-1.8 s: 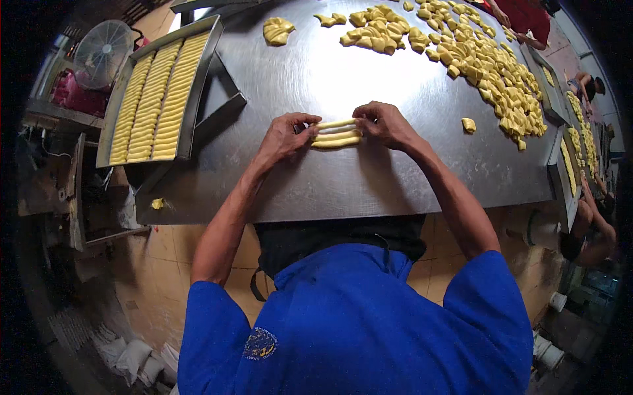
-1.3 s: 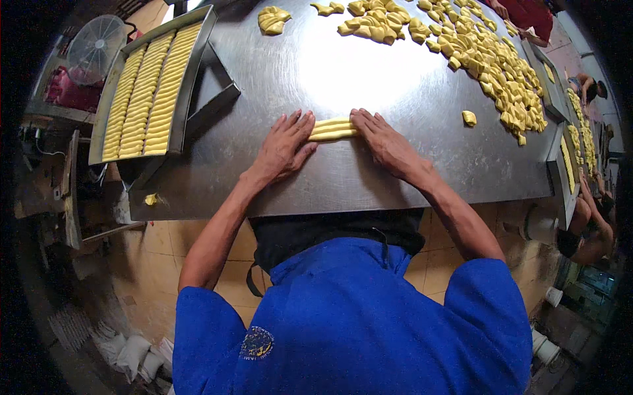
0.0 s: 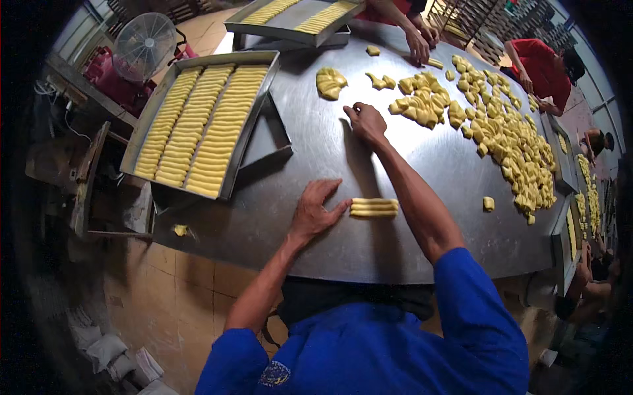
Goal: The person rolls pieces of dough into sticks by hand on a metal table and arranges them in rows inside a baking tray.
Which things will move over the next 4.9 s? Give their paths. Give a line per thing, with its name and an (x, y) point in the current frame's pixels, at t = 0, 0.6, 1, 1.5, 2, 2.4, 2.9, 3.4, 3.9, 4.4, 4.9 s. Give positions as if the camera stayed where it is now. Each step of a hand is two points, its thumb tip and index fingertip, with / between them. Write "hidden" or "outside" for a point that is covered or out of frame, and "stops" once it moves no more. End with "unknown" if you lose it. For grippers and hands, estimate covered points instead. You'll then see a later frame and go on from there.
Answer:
yellow dough stick: hidden (386, 155) (378, 184) (373, 188) (370, 166) (367, 168) (366, 166) (367, 164) (367, 161) (371, 159) (366, 162)
left hand: (349, 201)/(339, 180) (341, 185)/(336, 169) (376, 183)/(378, 178) (372, 186)/(376, 178) (363, 165)/(347, 161) (359, 165)/(343, 160) (368, 164)/(342, 160) (369, 159)/(339, 155) (368, 157)/(339, 151) (364, 147)/(341, 151) (341, 135)/(336, 148)
right hand: (344, 109)/(354, 112) (382, 160)/(385, 154) (390, 197)/(389, 187) (385, 195)/(378, 187) (373, 165)/(385, 156) (386, 164)/(394, 157) (381, 163)/(391, 156) (379, 161)/(391, 155) (375, 157)/(390, 153) (378, 148)/(389, 149) (319, 90)/(336, 93)

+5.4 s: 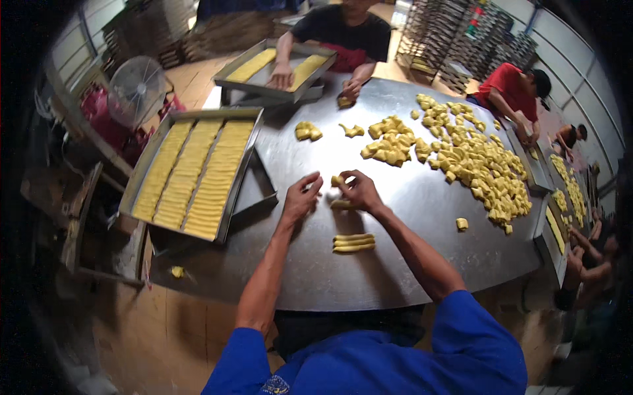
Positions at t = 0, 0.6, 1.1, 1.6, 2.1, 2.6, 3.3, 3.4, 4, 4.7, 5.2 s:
yellow dough stick: (337, 181) (346, 206) (348, 191) (347, 191) (345, 190) (346, 188) (344, 186) (346, 185) (346, 185) (349, 185) (349, 199)
left hand: (319, 182)/(315, 175) (341, 204)/(341, 196) (339, 190)/(324, 189) (342, 185)/(322, 187) (345, 186)/(320, 186) (346, 184)/(318, 184) (341, 182)/(314, 181) (340, 187)/(313, 189) (342, 202)/(315, 197) (334, 186)/(337, 172) (336, 209)/(333, 198)
right hand: (333, 183)/(336, 178) (352, 202)/(342, 201) (347, 191)/(358, 179) (352, 187)/(362, 178) (352, 186)/(362, 180) (351, 182)/(363, 179) (351, 180)/(363, 178) (355, 182)/(366, 184) (351, 202)/(367, 197) (359, 186)/(359, 182) (365, 206)/(360, 198)

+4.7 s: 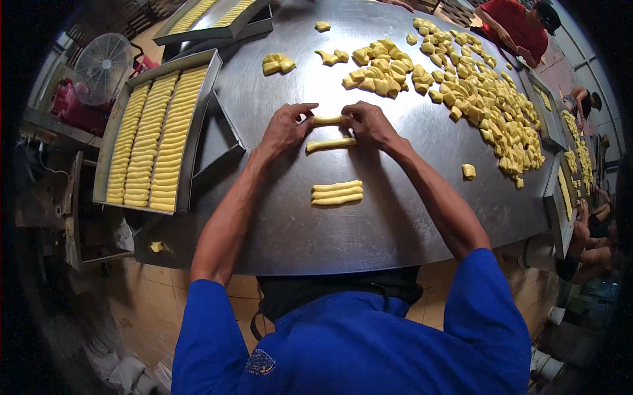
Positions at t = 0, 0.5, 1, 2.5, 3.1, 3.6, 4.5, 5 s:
yellow dough stick: (329, 120) (329, 137) stops
yellow dough stick: hidden hidden hidden (308, 192) (325, 219) (341, 242) (341, 246) (340, 248)
left hand: (312, 123)/(314, 106) (315, 150)/(311, 136) (300, 141)/(291, 123) (299, 196)/(307, 177) (320, 221)/(324, 209) (342, 245)/(345, 238) (327, 245)/(309, 239) (330, 244)/(307, 242)
right hand: (342, 121)/(343, 116) (350, 144)/(344, 135) (298, 81)/(309, 89) (320, 209)/(316, 198) (411, 236)/(428, 217) (354, 250)/(351, 243) (349, 243)/(365, 228) (355, 241)/(369, 232)

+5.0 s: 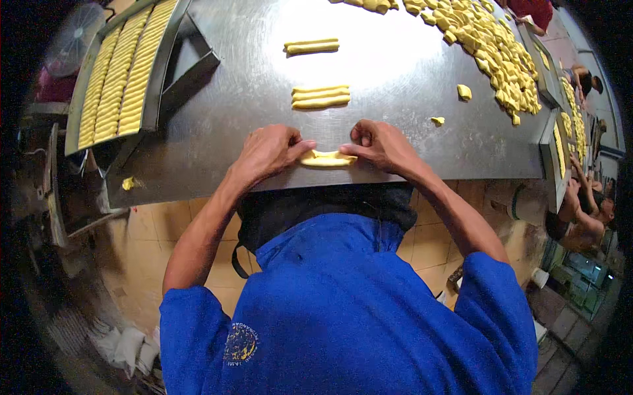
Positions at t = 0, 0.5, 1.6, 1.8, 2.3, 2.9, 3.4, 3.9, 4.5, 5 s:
yellow dough stick: (327, 158) (330, 156) (326, 150) (322, 151) (325, 147) (325, 147) (325, 145) (314, 28) (315, 36) (306, 36)
left hand: (316, 153)/(290, 152) (325, 159)/(288, 149) (321, 147)/(285, 144) (321, 146)/(284, 143) (318, 142)/(283, 139) (298, 120)/(296, 85) (306, 154)/(312, 136) (295, 30)/(293, 23) (302, 60)/(294, 28) (305, 59)/(300, 28)
right hand: (345, 151)/(359, 143) (338, 151)/(353, 137) (333, 145)/(348, 130) (331, 139)/(347, 126) (334, 139)/(350, 126) (358, 104)/(347, 80) (347, 154)/(342, 140) (336, 26)/(337, 24) (352, 47)/(339, 26) (327, 36)/(330, 32)

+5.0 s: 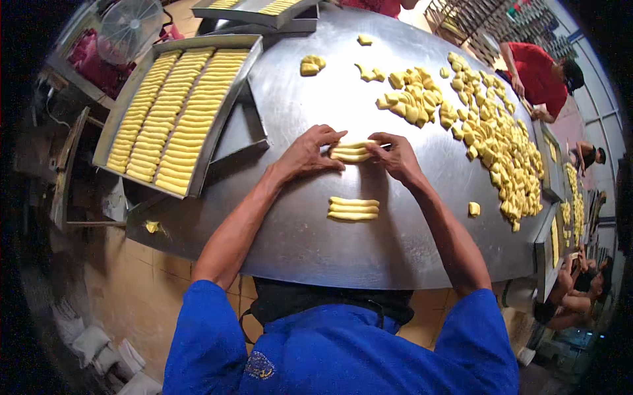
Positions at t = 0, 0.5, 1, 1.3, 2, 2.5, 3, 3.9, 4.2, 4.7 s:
yellow dough stick: (351, 157) (290, 209) (278, 215) (285, 211) stops
yellow dough stick: (351, 151) (287, 201) (276, 209) stops
yellow dough stick: (351, 144) (281, 195) (267, 206) (275, 201) stops
yellow dough stick: hidden hidden hidden hidden (355, 154) (372, 198) (384, 181) (373, 170) (376, 169) (372, 164)
left hand: (346, 166)/(347, 132) (262, 222)/(243, 194) (265, 231)/(255, 211) (264, 234)/(255, 219) (297, 194)/(292, 177) (358, 187)/(363, 184) (375, 178)/(365, 175) (367, 163)/(342, 152) (370, 164)/(341, 154) (368, 156)/(339, 149)
right hand: (368, 146)/(371, 140) (296, 178)/(297, 166) (287, 197)/(297, 173) (312, 83)/(326, 93) (354, 156)/(358, 150) (374, 199)/(374, 186) (381, 180)/(386, 165) (380, 165)/(394, 157) (381, 167)/(395, 158) (377, 159)/(392, 154)

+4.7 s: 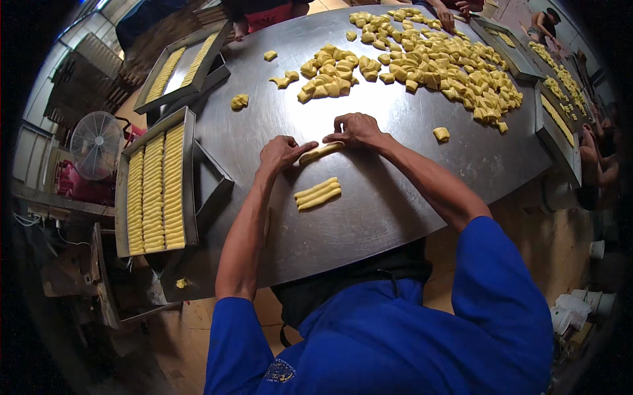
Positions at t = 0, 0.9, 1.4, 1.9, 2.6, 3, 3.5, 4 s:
yellow dough stick: hidden hidden (255, 97) (306, 107) (309, 142) (316, 124) (323, 134) (320, 133)
left hand: (318, 148)/(295, 155) (310, 143)/(292, 151) (286, 130)/(286, 131) (256, 115)/(250, 98) (301, 140)/(307, 137) (316, 124)/(313, 129) (311, 134)/(298, 138) (316, 131)/(295, 139)
right hand: (327, 145)/(341, 133) (320, 128)/(330, 128) (256, 91)/(260, 89) (308, 106)/(312, 104) (311, 136)/(309, 130) (317, 125)/(319, 116) (331, 125)/(343, 117) (327, 126)/(339, 115)

